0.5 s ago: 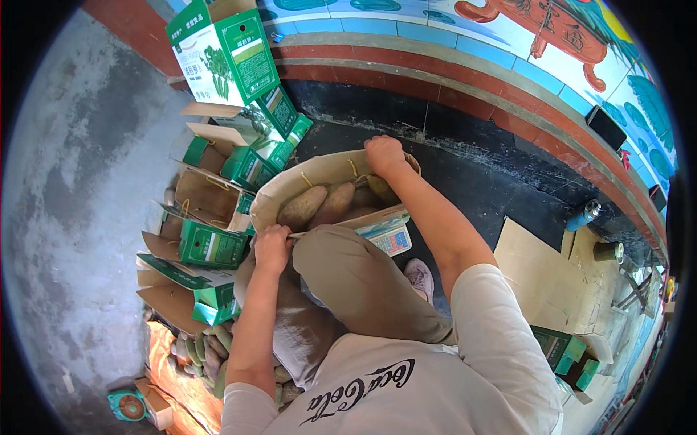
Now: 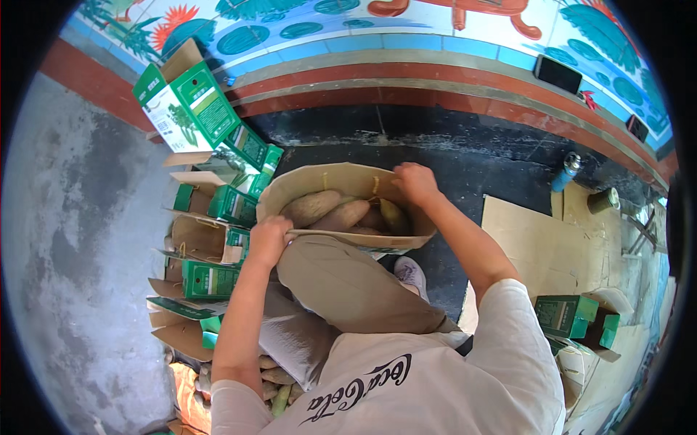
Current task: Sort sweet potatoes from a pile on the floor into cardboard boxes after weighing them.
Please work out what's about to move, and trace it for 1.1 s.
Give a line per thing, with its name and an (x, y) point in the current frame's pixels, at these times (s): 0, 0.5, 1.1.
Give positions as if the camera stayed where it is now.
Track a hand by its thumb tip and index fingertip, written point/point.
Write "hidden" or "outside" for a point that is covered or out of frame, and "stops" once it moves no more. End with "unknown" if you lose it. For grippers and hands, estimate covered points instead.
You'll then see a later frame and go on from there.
cardboard box filled with sweet potatoes: (346, 207) (523, 251) (535, 248)
left hand: (291, 236)/(289, 232) (475, 258)/(471, 259) (221, 282)/(208, 278)
right hand: (397, 183)/(401, 178) (560, 212)/(564, 208) (535, 191)/(536, 194)

